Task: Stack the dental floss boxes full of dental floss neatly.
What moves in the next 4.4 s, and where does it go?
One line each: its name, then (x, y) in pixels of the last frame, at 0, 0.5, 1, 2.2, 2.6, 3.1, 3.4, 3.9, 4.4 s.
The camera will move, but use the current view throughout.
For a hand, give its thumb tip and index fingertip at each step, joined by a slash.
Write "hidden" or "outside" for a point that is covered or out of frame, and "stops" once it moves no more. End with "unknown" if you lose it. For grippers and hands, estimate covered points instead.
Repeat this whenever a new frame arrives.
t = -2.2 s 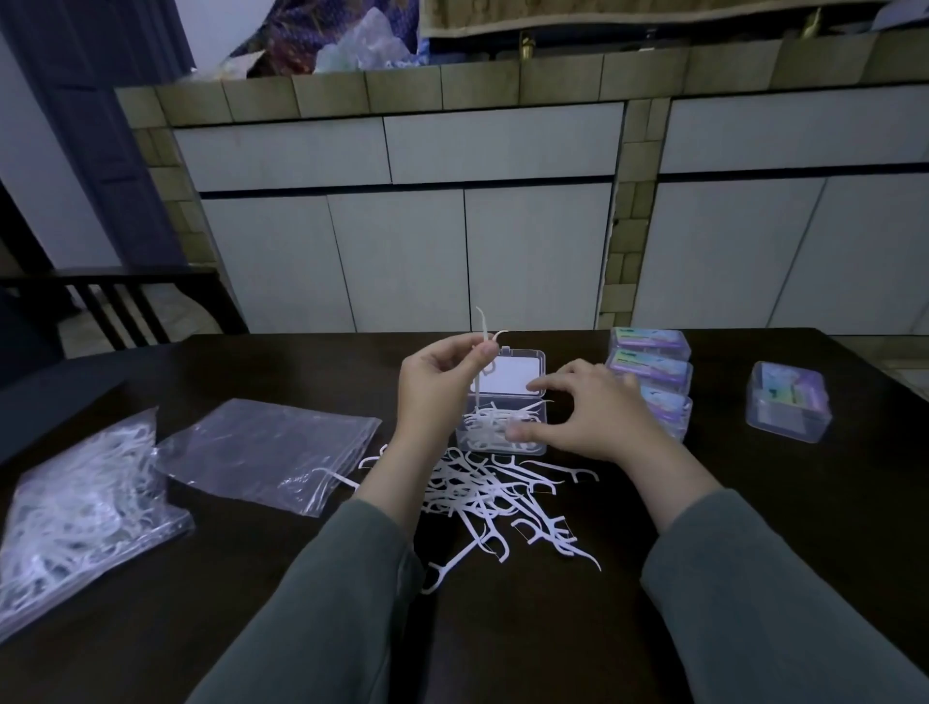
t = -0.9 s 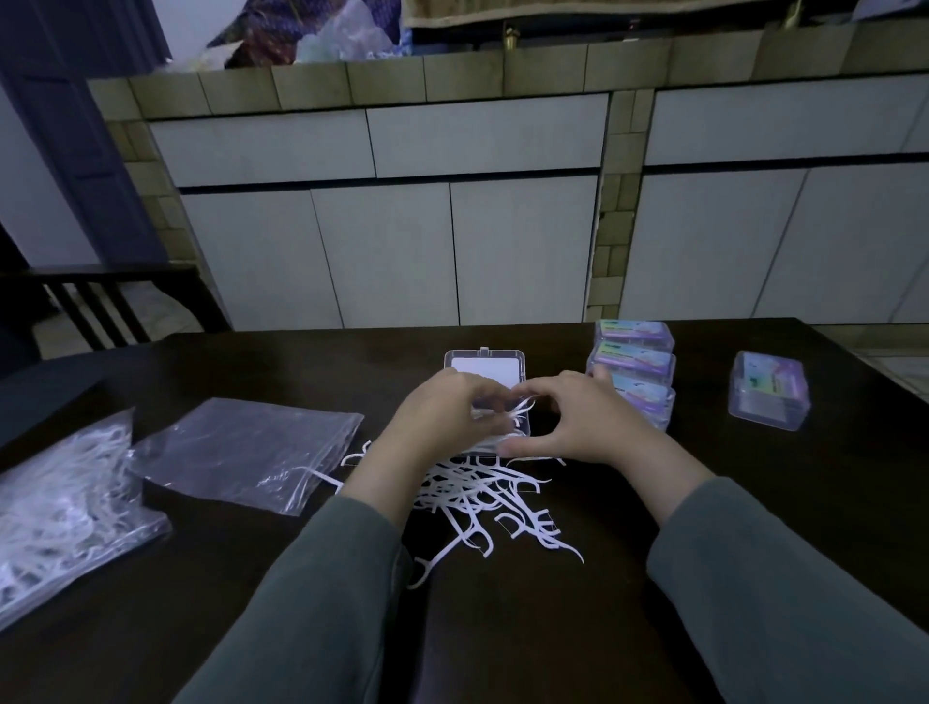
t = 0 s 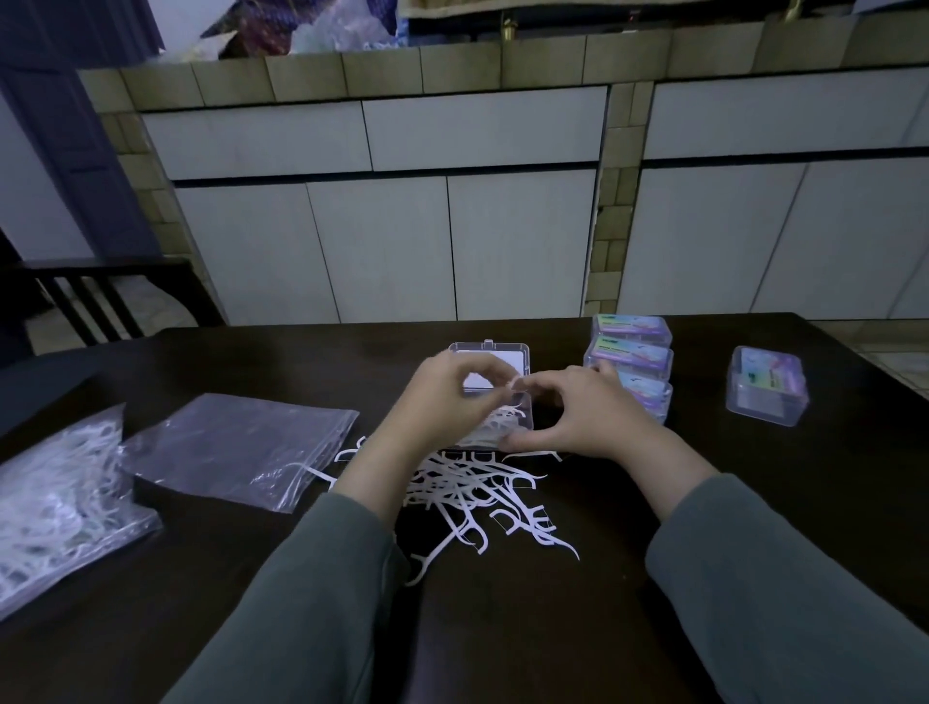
bunch of white floss picks: hidden hidden hidden hidden hidden hidden (452, 471) (454, 453) (422, 408)
bunch of white floss picks: hidden hidden hidden hidden hidden hidden (513, 476) (507, 463) (506, 408)
left hand: (511, 390)/(520, 384) (482, 391)/(478, 379) (469, 416)/(456, 409) (498, 404)/(501, 387) (471, 394)/(481, 391) (470, 537)/(469, 442) (466, 493)/(469, 456) (471, 452)/(469, 441) (428, 410)/(434, 397)
right hand: (500, 430)/(510, 374) (493, 432)/(510, 372) (495, 433)/(513, 372) (497, 432)/(514, 371) (494, 418)/(521, 359) (506, 532)/(515, 436) (512, 498)/(522, 468) (525, 460)/(521, 448) (516, 402)/(516, 394)

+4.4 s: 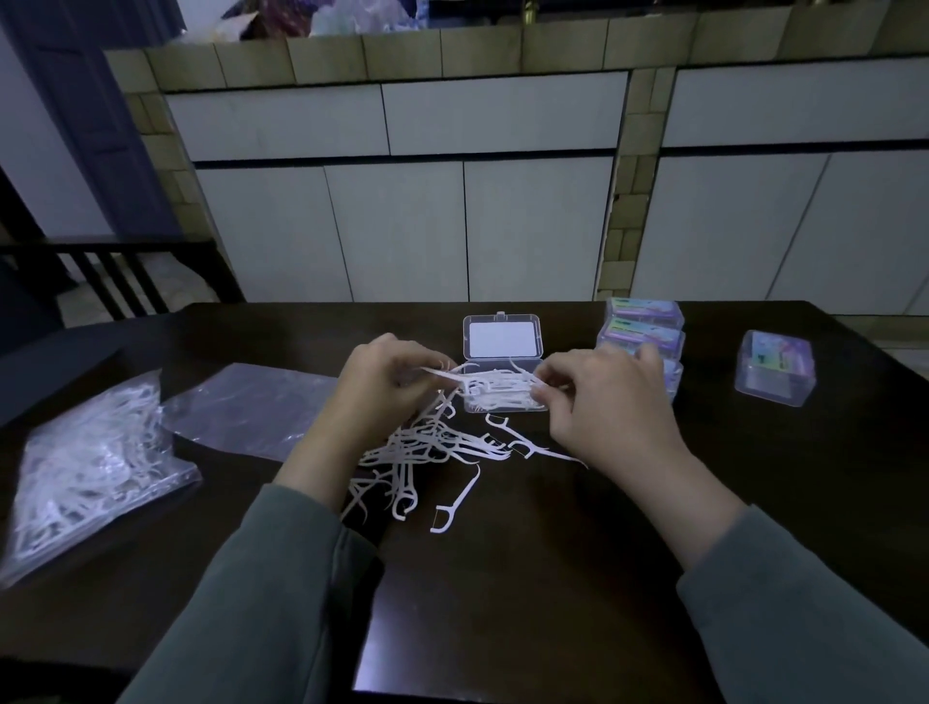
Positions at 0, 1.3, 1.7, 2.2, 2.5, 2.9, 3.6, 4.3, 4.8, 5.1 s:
bunch of white floss picks: (443, 377) (503, 318) (522, 370) (531, 383) (518, 390) hidden hidden hidden hidden hidden
left hand: (448, 379)/(454, 367) (498, 322)/(499, 324) (515, 359)/(512, 358) (535, 376)/(541, 379) (520, 370)/(525, 359) (525, 385)/(533, 387) (524, 386)/(523, 393) (530, 392)/(516, 383) (503, 383)/(504, 382) (454, 378)/(459, 381)
right hand: (533, 373)/(533, 366) (501, 369)/(523, 336) (516, 400)/(529, 350) (510, 407)/(519, 360) (509, 408)/(518, 357) (510, 411)/(519, 364) (509, 411)/(520, 364) (512, 410)/(522, 358) (510, 410)/(526, 359) (447, 457)/(460, 403)

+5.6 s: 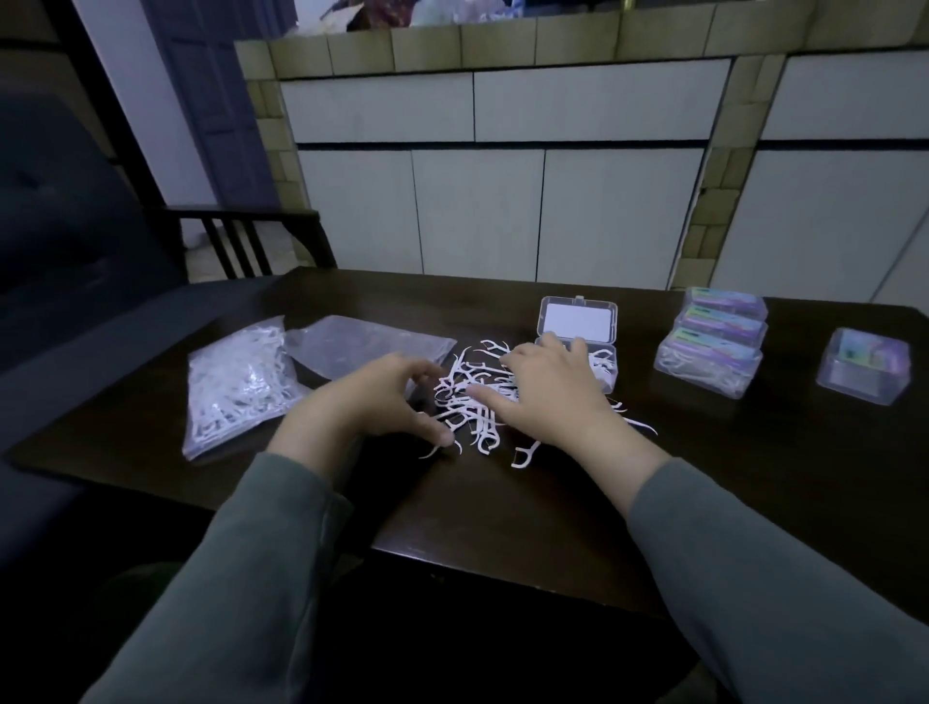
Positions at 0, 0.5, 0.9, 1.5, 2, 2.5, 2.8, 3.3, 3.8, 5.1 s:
bunch of white floss picks: hidden hidden hidden (452, 396) (463, 373) (505, 322) (547, 269) (548, 260) (550, 270) (599, 359)
bunch of white floss picks: hidden hidden hidden (490, 392) (513, 378) (545, 329) (586, 311) (594, 285) (562, 345) hidden
left hand: (452, 438)/(447, 377) (465, 365)/(445, 375) (474, 382)/(461, 368) (454, 406)/(461, 384) (458, 375)/(451, 368) (489, 331)/(494, 336) (530, 279)/(536, 289) (537, 274)/(542, 280) (538, 282)/(544, 285) (599, 359)/(590, 341)
right hand: (466, 383)/(505, 364) (475, 359)/(518, 373) (482, 359)/(528, 355) (481, 388)/(498, 381) (511, 365)/(521, 366) (546, 331)/(558, 344) (576, 314)/(579, 332) (584, 283)/(578, 285) (564, 342)/(573, 339) (583, 376)/(599, 331)

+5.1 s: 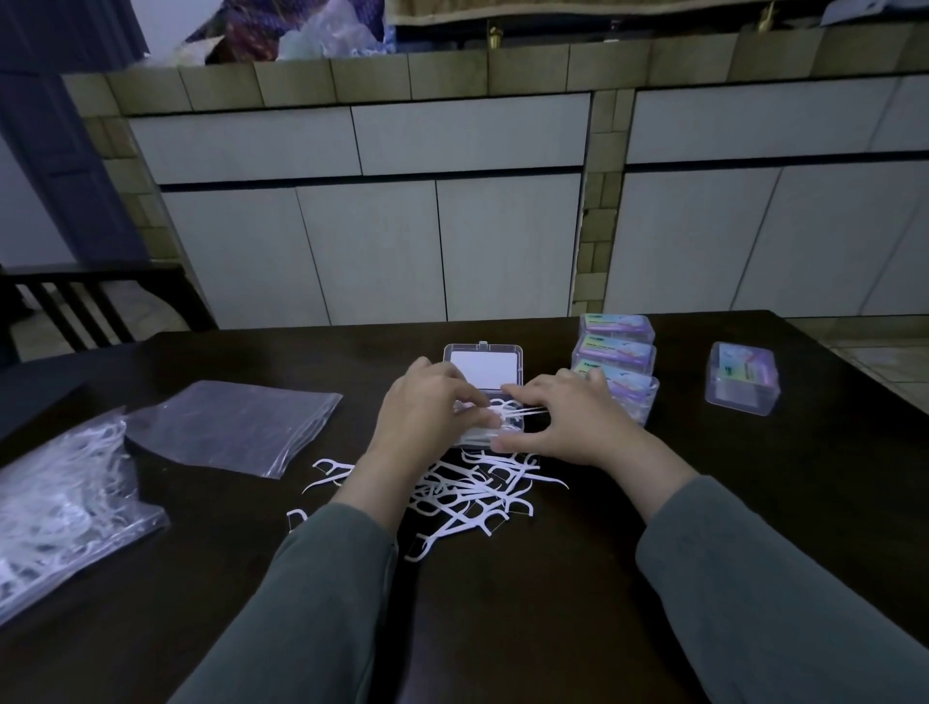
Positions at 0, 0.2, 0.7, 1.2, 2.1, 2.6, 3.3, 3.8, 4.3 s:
left hand: (501, 410)/(490, 390) (477, 397)/(477, 385) (455, 389)/(456, 387) (533, 416)/(537, 418) (495, 419)/(494, 407) (463, 398)/(468, 392) (484, 396)/(489, 392) (380, 416)/(409, 395) (437, 515)/(431, 450)
right hand: (486, 434)/(499, 376) (490, 436)/(500, 377) (489, 439)/(500, 377) (499, 434)/(499, 385) (493, 440)/(504, 378) (494, 438)/(506, 378) (491, 439)/(502, 387) (506, 444)/(495, 440) (471, 518)/(486, 455)

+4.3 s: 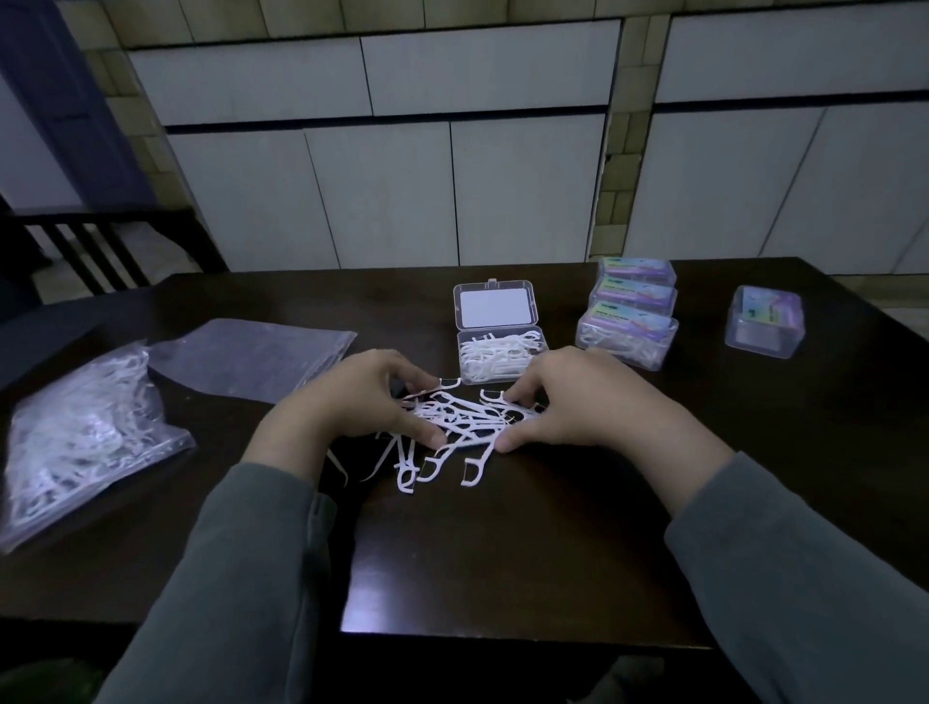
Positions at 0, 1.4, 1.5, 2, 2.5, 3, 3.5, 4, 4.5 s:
bunch of white floss picks: (434, 408) (431, 332) (433, 325) (453, 245) (453, 248) (474, 258) (522, 271) (496, 313) (484, 340)
bunch of white floss picks: (504, 411) (533, 340) (525, 335) (513, 270) (496, 304) (500, 348) hidden hidden hidden
left hand: (451, 442)/(445, 385) (440, 329)/(439, 329) (441, 322)/(442, 322) (457, 249)/(461, 253) (456, 256)/(459, 262) (474, 266)/(477, 265) (522, 278)/(524, 277) (499, 311)/(499, 298) (469, 324)/(469, 318)
right hand: (484, 446)/(500, 390) (534, 324)/(538, 320) (532, 321)/(536, 318) (513, 279)/(511, 276) (501, 304)/(502, 303) (497, 334)/(504, 325) (510, 365)/(523, 310) stops

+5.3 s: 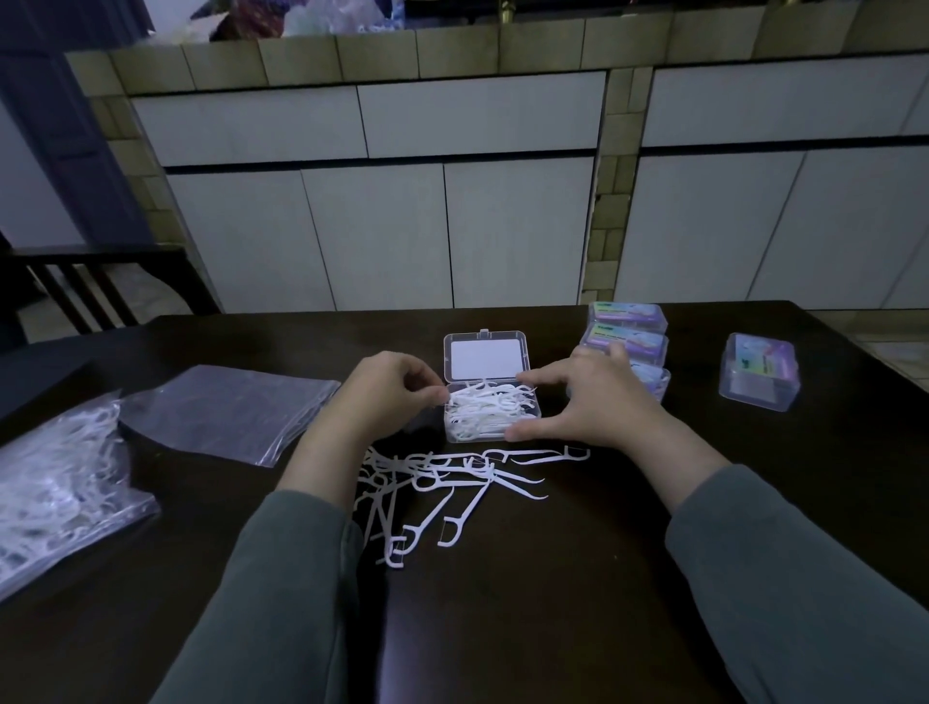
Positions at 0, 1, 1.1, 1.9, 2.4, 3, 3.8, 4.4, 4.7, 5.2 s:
bunch of white floss picks: hidden hidden hidden (469, 465) (471, 456) (458, 352) (517, 391) (498, 399) hidden hidden
bunch of white floss picks: hidden hidden hidden (513, 465) (515, 456) (489, 402) hidden hidden hidden hidden
left hand: (452, 391)/(448, 393) (486, 381)/(497, 373) (500, 389)/(513, 375) (495, 500)/(478, 439) (475, 461)/(461, 461) (458, 363)/(456, 369) (508, 378)/(508, 377) (456, 388)/(449, 390) (503, 373)/(506, 373) (491, 372)/(500, 372)
right hand: (500, 426)/(515, 368) (501, 425)/(514, 369) (500, 426)/(513, 370) (501, 489)/(523, 433) (523, 456)/(531, 451) (487, 394)/(490, 385) (503, 425)/(521, 361) stops

